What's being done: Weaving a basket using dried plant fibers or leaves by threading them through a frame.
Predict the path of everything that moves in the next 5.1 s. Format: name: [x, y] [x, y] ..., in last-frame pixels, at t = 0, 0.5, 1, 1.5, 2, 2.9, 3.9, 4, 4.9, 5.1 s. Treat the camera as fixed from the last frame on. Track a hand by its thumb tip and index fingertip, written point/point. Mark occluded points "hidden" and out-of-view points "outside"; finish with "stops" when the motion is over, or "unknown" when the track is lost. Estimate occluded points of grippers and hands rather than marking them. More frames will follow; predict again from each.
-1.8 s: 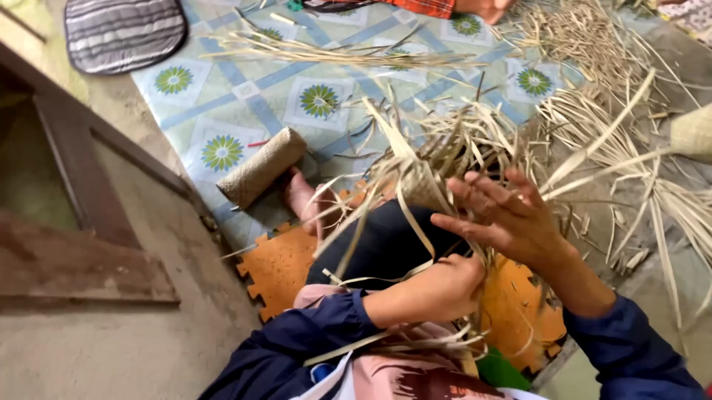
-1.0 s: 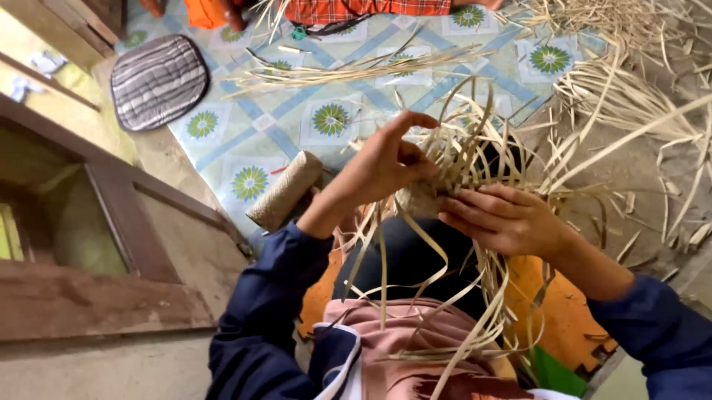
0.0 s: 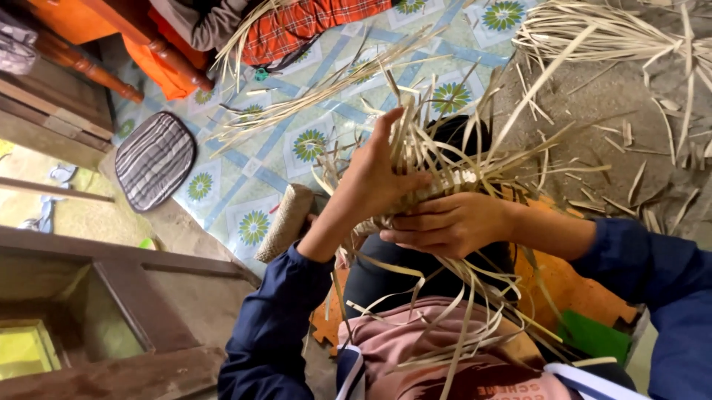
partly woven basket with loose strands: [425, 191] [437, 184] [449, 179] [415, 190] [403, 198] [410, 199] [400, 205] stops
left hand: [434, 177]/[401, 107] [425, 189]/[445, 176] [437, 201]/[473, 165] [340, 178]/[333, 180] [398, 204]/[373, 213] [406, 200]/[379, 211] [361, 214]/[359, 222] [362, 213]/[361, 219] [357, 210]/[358, 208] [354, 204]/[353, 213]
right hand: [407, 245]/[388, 235] [422, 229]/[399, 231] [420, 231]/[397, 234] [423, 241]/[422, 229] [414, 223]/[407, 223] [432, 179]/[431, 178] [453, 187]/[443, 185] [454, 188]/[442, 182] [456, 175]/[448, 175] [457, 177]/[449, 176]

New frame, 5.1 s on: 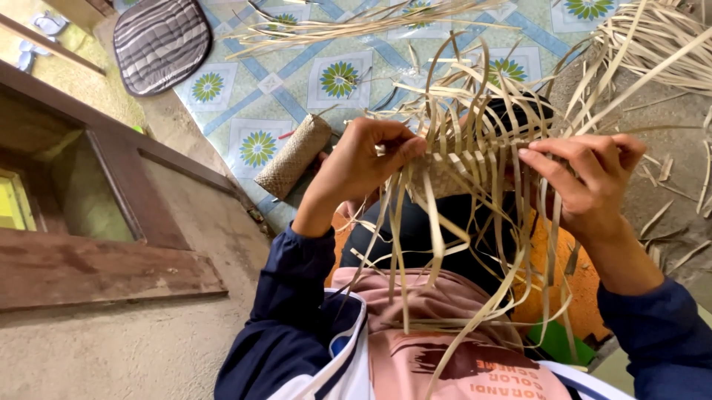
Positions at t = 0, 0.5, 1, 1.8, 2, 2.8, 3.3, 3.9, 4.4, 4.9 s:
partly woven basket with loose strands: [467, 162] [476, 163] [490, 171] [495, 165] [497, 167] [490, 170] [505, 160] [495, 172] [476, 179] [478, 177]
left hand: [422, 149]/[415, 158] [454, 145]/[442, 154] [491, 165]/[439, 164] [473, 175]/[465, 167] [468, 168]/[466, 160] [465, 158]/[463, 151] [482, 174]/[483, 165] [487, 161]/[486, 156] [496, 151]/[490, 151] [492, 167]/[480, 157]
right hand: [531, 155]/[520, 152] [514, 175]/[514, 163] [524, 177]/[516, 177] [604, 161]/[590, 158] [575, 153]/[560, 148] [542, 152]/[546, 156] [551, 150]/[558, 146] [537, 151]/[581, 111] [498, 164]/[522, 97] [505, 151]/[533, 92]

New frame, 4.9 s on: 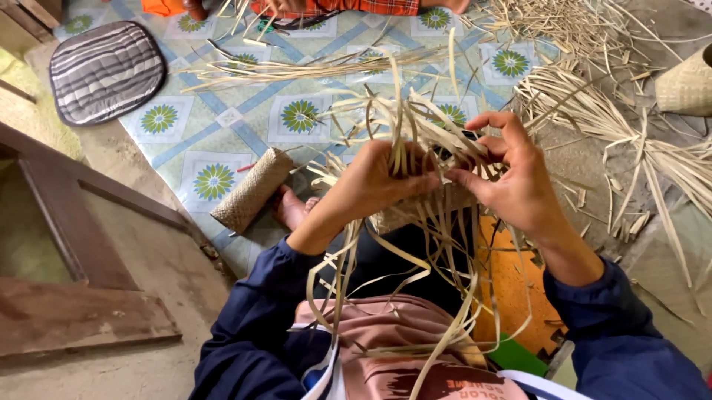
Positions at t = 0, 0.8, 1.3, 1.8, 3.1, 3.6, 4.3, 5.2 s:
partly woven basket with loose strands: [428, 197] [439, 195] [445, 190] [439, 191] [442, 197] [440, 200] [438, 200] [430, 192]
left hand: [440, 186]/[429, 179] [429, 176]/[424, 160] [402, 182]/[403, 179] [398, 180]/[398, 172] [413, 187]/[407, 169] [416, 189]/[410, 172] [434, 191]/[431, 160] [417, 168]/[406, 127]
right hand: [449, 174]/[468, 124] [457, 179]/[466, 138] [509, 162]/[512, 124] [502, 171]/[508, 134] [498, 168]/[501, 136] [465, 187]/[479, 126] [466, 181]/[477, 135] [453, 184]/[460, 138]

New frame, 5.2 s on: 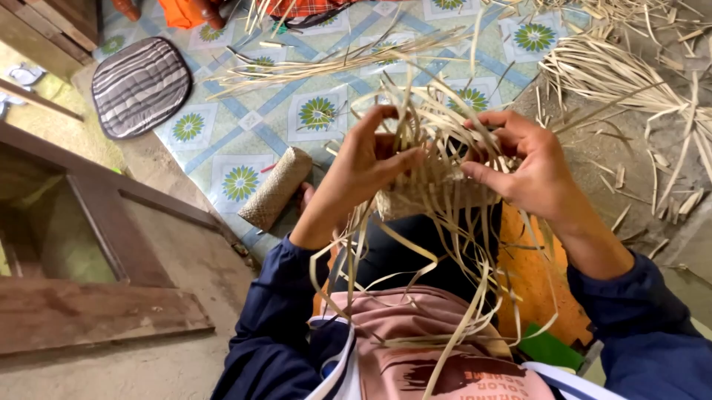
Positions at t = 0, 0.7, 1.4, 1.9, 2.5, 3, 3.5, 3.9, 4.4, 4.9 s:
partly woven basket with loose strands: [437, 180] [449, 184] [444, 191] [427, 186] [428, 185] [436, 185] [434, 187] [430, 185] [422, 187] [436, 183]
left hand: [421, 156]/[408, 115] [433, 179]/[446, 177] [444, 120]/[444, 114] unknown
right hand: [462, 170]/[467, 122] [455, 178]/[454, 127] [453, 187]/[455, 115] [456, 192]/[454, 141] [458, 189]/[447, 184] [449, 191]/[447, 176] [448, 183]/[449, 169] [441, 188]/[439, 170] [451, 189]/[463, 174] [452, 181]/[459, 172]

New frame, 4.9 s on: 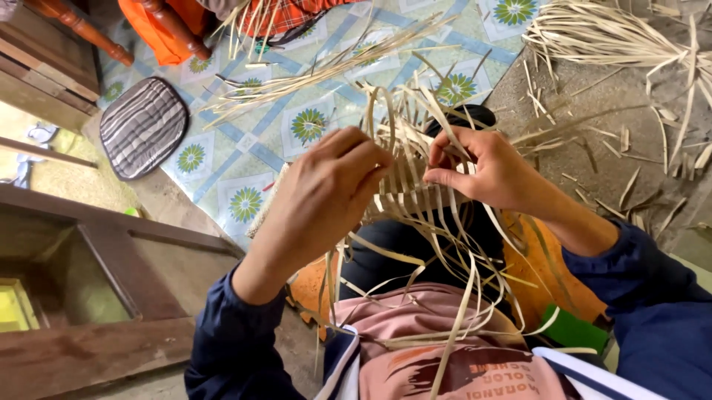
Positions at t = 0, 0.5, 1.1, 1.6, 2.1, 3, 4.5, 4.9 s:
partly woven basket with loose strands: [409, 187] [405, 179] [411, 184] [399, 186] [406, 185] [398, 193] [453, 178] [423, 172]
left hand: [383, 164]/[375, 169] [433, 201]/[407, 208] [431, 177]/[437, 127] [222, 84]/outside [427, 198]/[432, 169] [362, 210]/[355, 218] [413, 215]/[411, 228] [399, 214]/[390, 217]
right hand: [430, 180]/[435, 170] [430, 176]/[431, 161] [435, 184]/[428, 171] [428, 206]/[425, 201] [434, 207]/[431, 204] [425, 208]/[429, 211] [433, 229]/[454, 218] [424, 217]/[435, 222]

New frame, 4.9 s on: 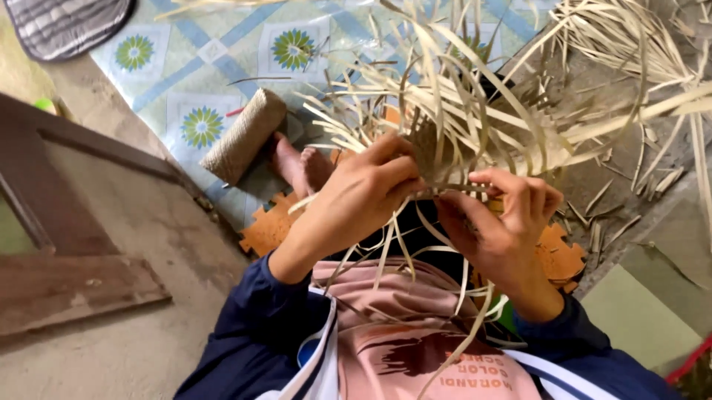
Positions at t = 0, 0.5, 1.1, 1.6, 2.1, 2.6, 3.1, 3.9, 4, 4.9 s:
partly woven basket with loose strands: [462, 139] [467, 122] [463, 96] [468, 100] [474, 111] [480, 114] [477, 120] [461, 135] [465, 135] [452, 108]
left hand: [424, 182]/[412, 183] [421, 171]/[423, 173] [434, 176]/[441, 174] [432, 183]/[436, 182] [431, 177]/[430, 181] [432, 176]/[436, 182] [431, 188]/[421, 186] [448, 206]/[448, 205] [447, 200]/[451, 190] [433, 189]/[439, 183]
right hand: [443, 190]/[453, 199] [460, 179]/[461, 180] [471, 163]/[471, 166] [431, 159]/[446, 162] [443, 187]/[441, 191] [448, 190]/[441, 192] [441, 183]/[441, 189] [468, 96]/[445, 85] unknown

